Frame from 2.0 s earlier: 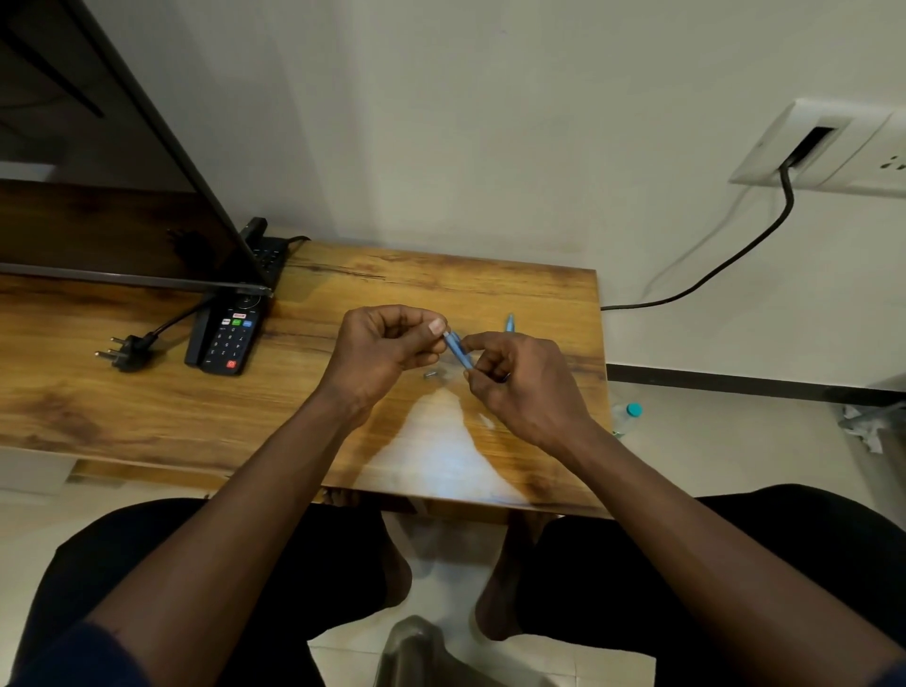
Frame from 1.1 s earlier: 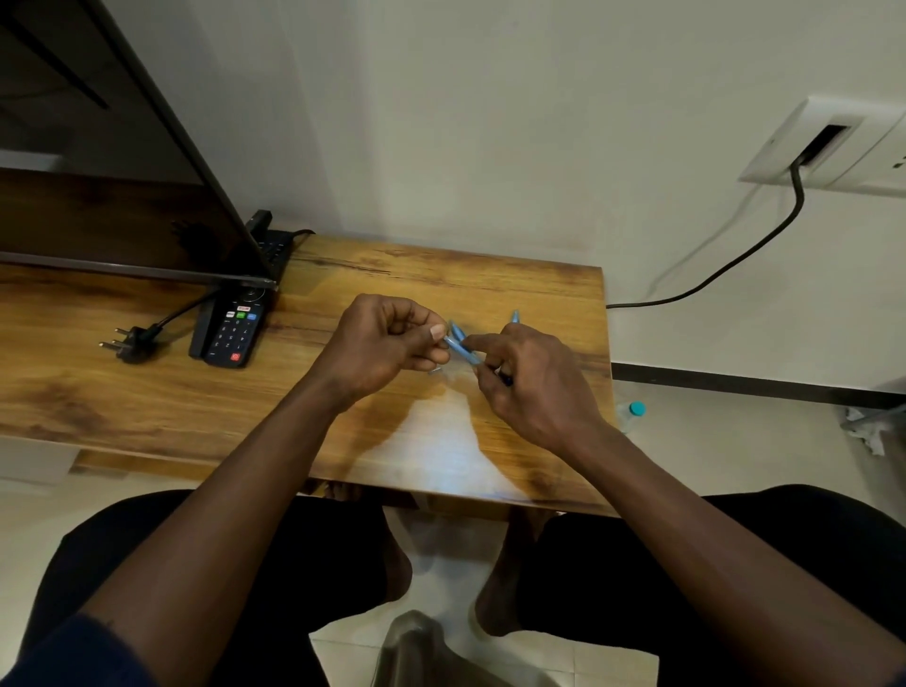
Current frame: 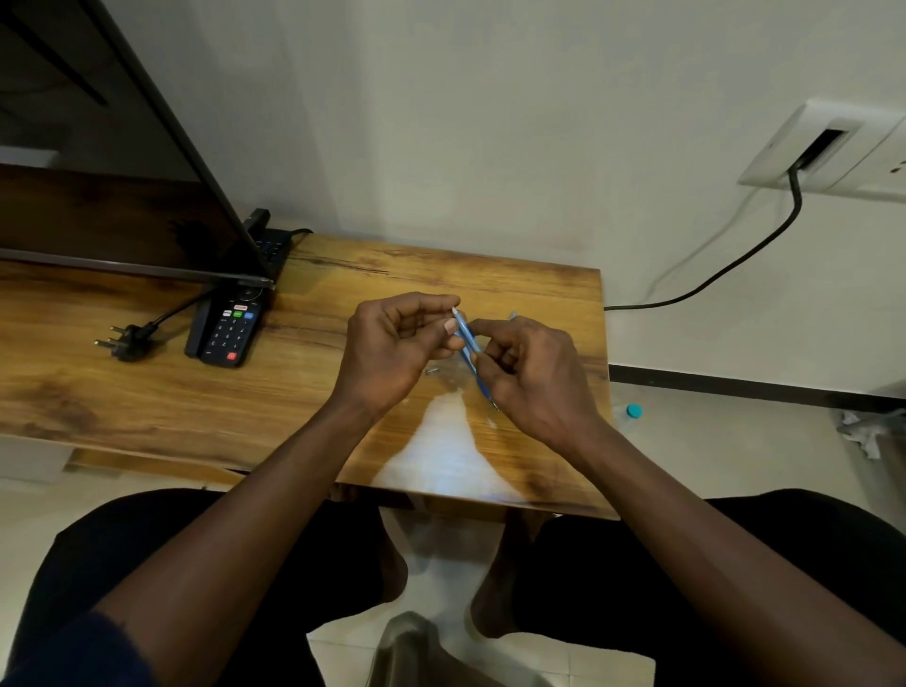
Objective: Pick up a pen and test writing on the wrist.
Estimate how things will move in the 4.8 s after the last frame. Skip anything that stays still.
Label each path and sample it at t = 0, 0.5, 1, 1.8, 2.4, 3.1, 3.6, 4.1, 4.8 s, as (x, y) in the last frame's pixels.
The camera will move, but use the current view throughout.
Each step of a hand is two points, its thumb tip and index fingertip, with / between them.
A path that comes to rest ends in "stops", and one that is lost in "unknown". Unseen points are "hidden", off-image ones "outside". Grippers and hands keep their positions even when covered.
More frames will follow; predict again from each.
blue click pen: (473, 343) (477, 342) (476, 346) (481, 346) (484, 349) (487, 352) (484, 357) (487, 352) (510, 299)
left hand: (448, 324)/(453, 302) (426, 319)/(429, 304) (428, 376)/(436, 373) (433, 314)/(441, 302) (440, 320)/(440, 308) (445, 325)/(441, 313) (450, 332)/(447, 322) (453, 320)/(448, 295) (473, 341)/(461, 322)
right hand: (480, 354)/(463, 320) (484, 355)/(472, 325) (484, 357)/(473, 327) (490, 353)/(473, 324) (490, 355)/(473, 326) (491, 356)/(474, 325) (489, 359)/(469, 327) (489, 355)/(477, 331) (535, 277)/(515, 277)

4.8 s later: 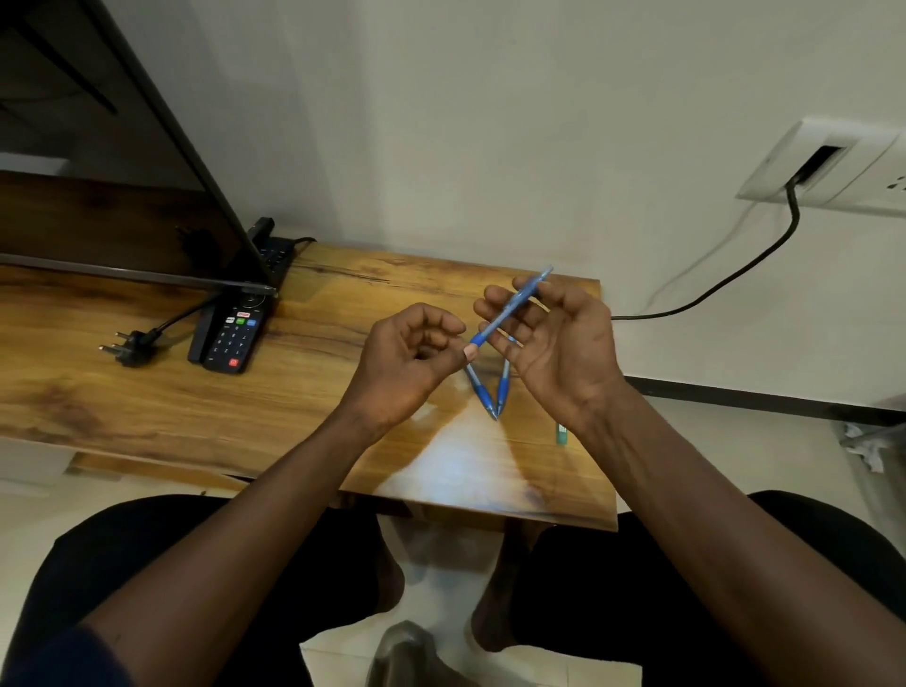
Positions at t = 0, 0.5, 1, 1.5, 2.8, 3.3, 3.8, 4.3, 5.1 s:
blue click pen: (508, 310) (536, 313) (525, 309) (524, 308) (530, 308) stops
left hand: (471, 351)/(460, 332) (495, 353)/(489, 330) (505, 334)/(506, 314) (503, 332)/(506, 314) (502, 335)/(505, 321) (500, 338)/(503, 320) (497, 338)/(499, 320) (495, 334)/(495, 315) (491, 332)/(481, 322)
right hand: (533, 289)/(514, 288) (609, 270)/(591, 293) (609, 264)/(605, 288) (613, 259)/(603, 284) (615, 258)/(601, 285) (612, 254)/(603, 281) (618, 248)/(603, 281) (609, 263)/(608, 283) (611, 260)/(607, 283)

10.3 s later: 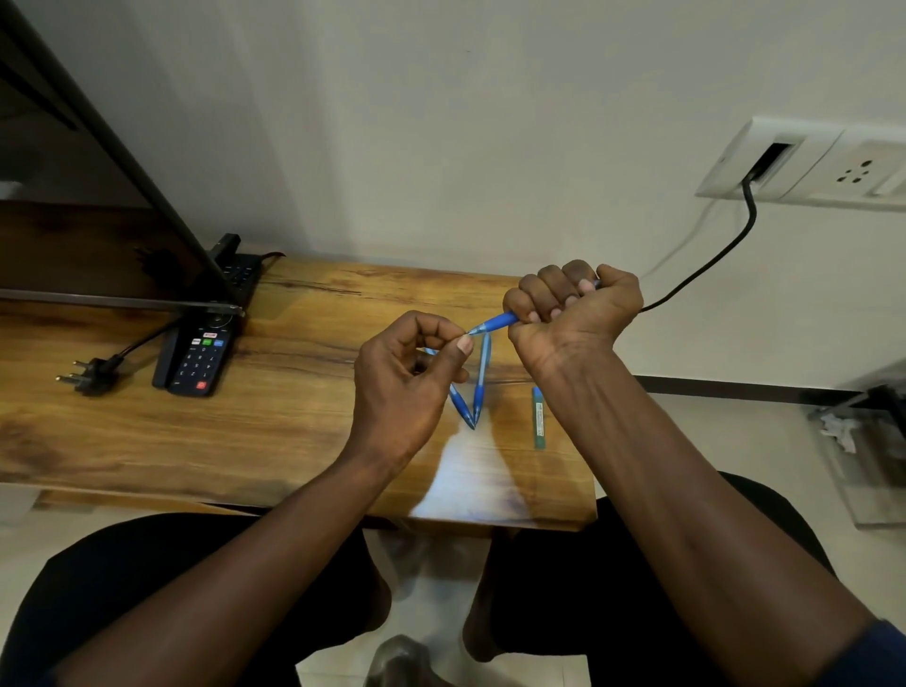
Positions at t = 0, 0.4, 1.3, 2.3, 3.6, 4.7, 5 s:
blue click pen: (514, 317) (511, 317) (509, 315) (514, 308) (505, 293) (325, 352) (328, 357)
left hand: (463, 340)/(458, 339) (463, 342)/(457, 332) (466, 346)/(460, 333) (460, 346)/(474, 329) (440, 320)/(453, 319) (338, 385)/(323, 387) (342, 387)/(324, 387)
right hand: (584, 271)/(582, 293) (581, 279)/(579, 297) (582, 265)/(576, 290) (603, 237)/(569, 280) (571, 250)/(551, 266) (407, 389)/(418, 372) (416, 383)/(421, 373)

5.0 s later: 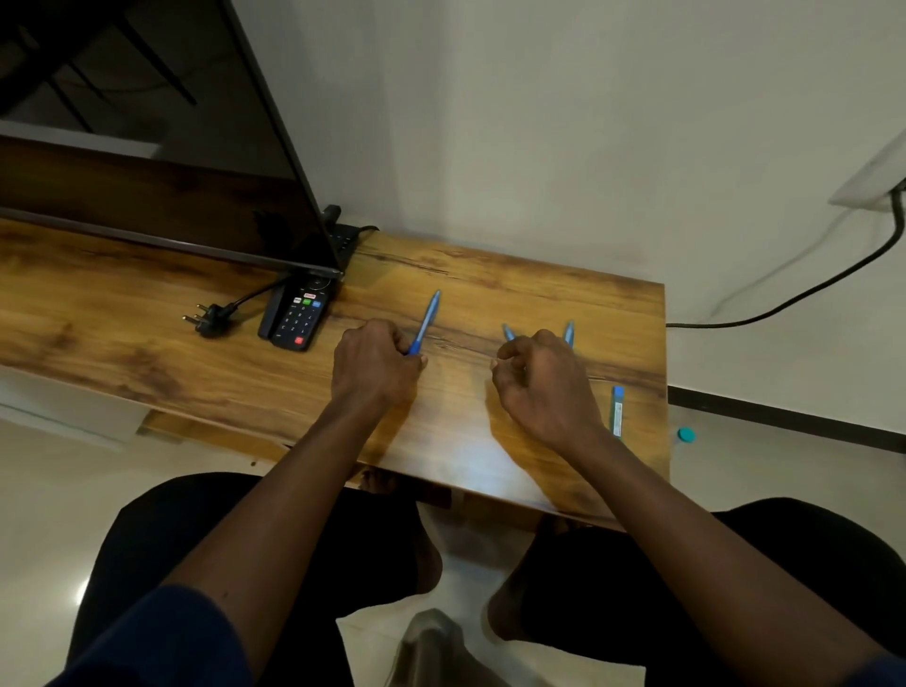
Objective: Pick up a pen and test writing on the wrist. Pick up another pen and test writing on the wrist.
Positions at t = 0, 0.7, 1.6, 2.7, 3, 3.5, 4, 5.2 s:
blue click pen: (423, 327) (460, 292) stops
blue click pen: (510, 334) (515, 343) (526, 337) (555, 340) (554, 344) (531, 324) (530, 327) (538, 331)
left hand: (424, 359)/(409, 356) (490, 353)/(466, 318) (482, 274)/(496, 271) (488, 346)/(486, 342) (480, 377)/(468, 374) (502, 302)/(508, 294) (503, 317)/(503, 315) (494, 302)/(500, 318)
right hand: (498, 364)/(502, 356) (516, 349)/(531, 336) (511, 321)/(504, 317) (546, 321)/(534, 332) (547, 315)/(532, 330) (523, 315)/(522, 319) (519, 319)/(521, 323) (524, 327)/(526, 325)

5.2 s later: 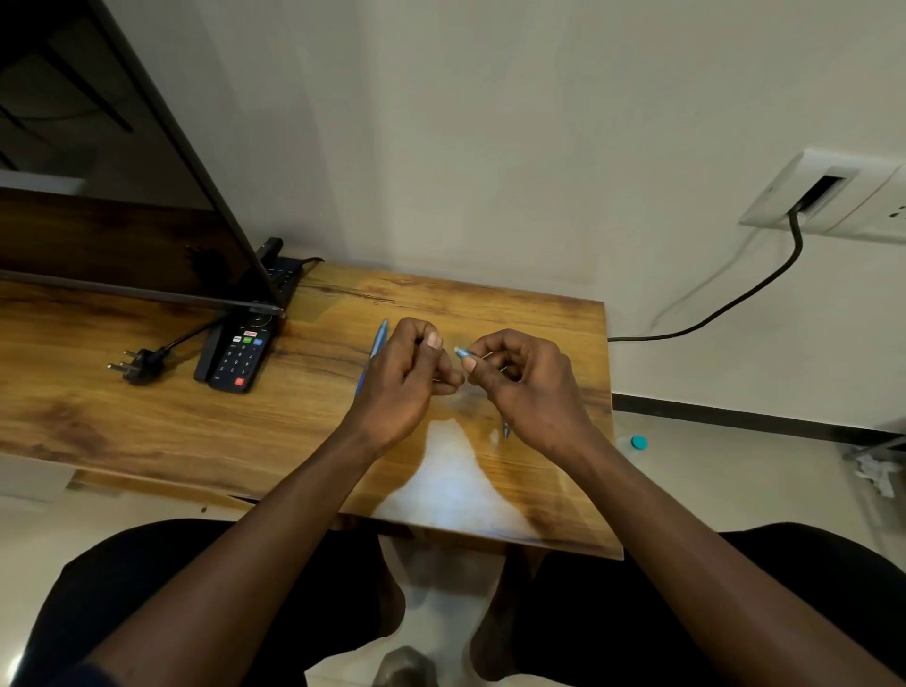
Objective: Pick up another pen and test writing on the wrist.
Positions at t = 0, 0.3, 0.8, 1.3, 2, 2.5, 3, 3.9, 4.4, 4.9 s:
blue click pen: (478, 363) (475, 361) (462, 367) (459, 372) (493, 415) (485, 427) (479, 440) (471, 447) stops
small green lead case with blue cap: hidden hidden hidden hidden hidden (570, 447) (566, 430) (530, 405) (510, 397) (505, 392)
left hand: (435, 335)/(443, 350) (449, 353)/(457, 345) (439, 352)/(447, 353) (437, 348)/(440, 365) (465, 385)/(474, 361) (489, 406)/(489, 389) (490, 424)/(477, 398) (492, 373)/(489, 367) (490, 386)/(495, 381) (483, 379)/(491, 379)
right hand: (466, 357)/(468, 355) (465, 354)/(467, 355) (457, 362)/(460, 361) (456, 371)/(459, 367) (491, 372)/(483, 376) (546, 379)/(547, 381) (553, 434)/(566, 407) (530, 401)/(523, 386) (507, 406)/(507, 390) (508, 398)/(504, 386)

